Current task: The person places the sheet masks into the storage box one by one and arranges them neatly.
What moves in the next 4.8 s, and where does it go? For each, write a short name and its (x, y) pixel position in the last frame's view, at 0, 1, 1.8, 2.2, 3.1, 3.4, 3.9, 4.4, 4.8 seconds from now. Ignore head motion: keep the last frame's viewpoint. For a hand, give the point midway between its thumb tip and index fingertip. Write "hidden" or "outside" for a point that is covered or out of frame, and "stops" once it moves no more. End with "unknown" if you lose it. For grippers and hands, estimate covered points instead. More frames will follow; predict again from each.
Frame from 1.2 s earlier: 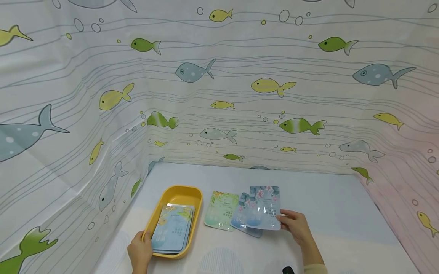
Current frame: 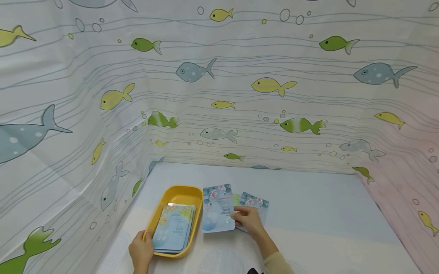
blue floral sheet mask packet: (218, 208) (196, 211) (189, 214) (185, 218) (180, 219) (174, 221) stops
right hand: (228, 213) (203, 217) (195, 217) (193, 220) (186, 220) (181, 223) (183, 224) (202, 217) (230, 211)

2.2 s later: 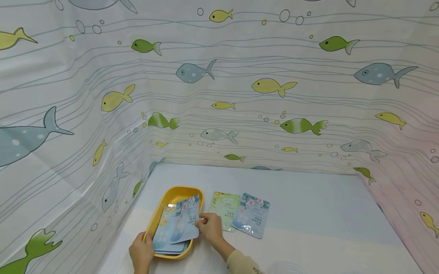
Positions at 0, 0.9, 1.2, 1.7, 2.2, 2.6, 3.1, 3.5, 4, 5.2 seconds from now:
blue floral sheet mask packet: (186, 219) (181, 220) (175, 222) stops
right hand: (194, 221) (186, 221) (181, 224) (184, 225) (202, 218) (231, 212) (251, 215) (255, 216) (256, 218) (258, 225)

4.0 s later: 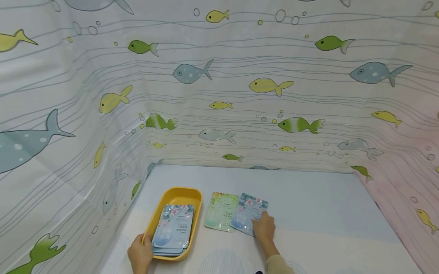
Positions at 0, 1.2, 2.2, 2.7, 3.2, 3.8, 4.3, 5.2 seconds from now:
blue floral sheet mask packet: (250, 214) (249, 215) (249, 215) (247, 211) (241, 209) (225, 209) (215, 210) (193, 218)
right hand: (255, 218) (257, 225) (261, 220) (258, 216) (251, 213) (236, 212) (225, 213) (201, 220)

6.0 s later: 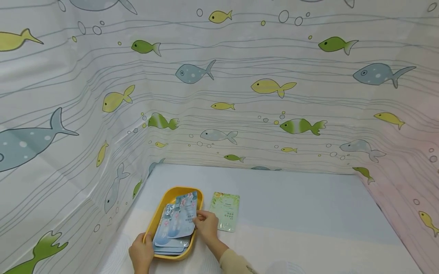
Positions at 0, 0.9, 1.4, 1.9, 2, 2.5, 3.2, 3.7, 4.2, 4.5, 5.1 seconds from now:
blue floral sheet mask packet: (183, 216) (175, 221) (175, 224) stops
right hand: (190, 217) (184, 221) (183, 225) (201, 217) (204, 216) (215, 216) (221, 218) (226, 219) (230, 222) stops

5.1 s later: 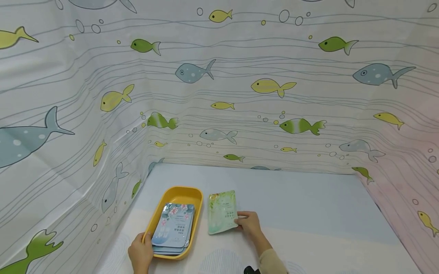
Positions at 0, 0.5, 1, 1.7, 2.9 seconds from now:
green sheet mask packet: (222, 212) (223, 207) (218, 205) (204, 207) (178, 220)
right hand: (231, 220) (232, 215) (227, 214) (213, 215) (187, 225)

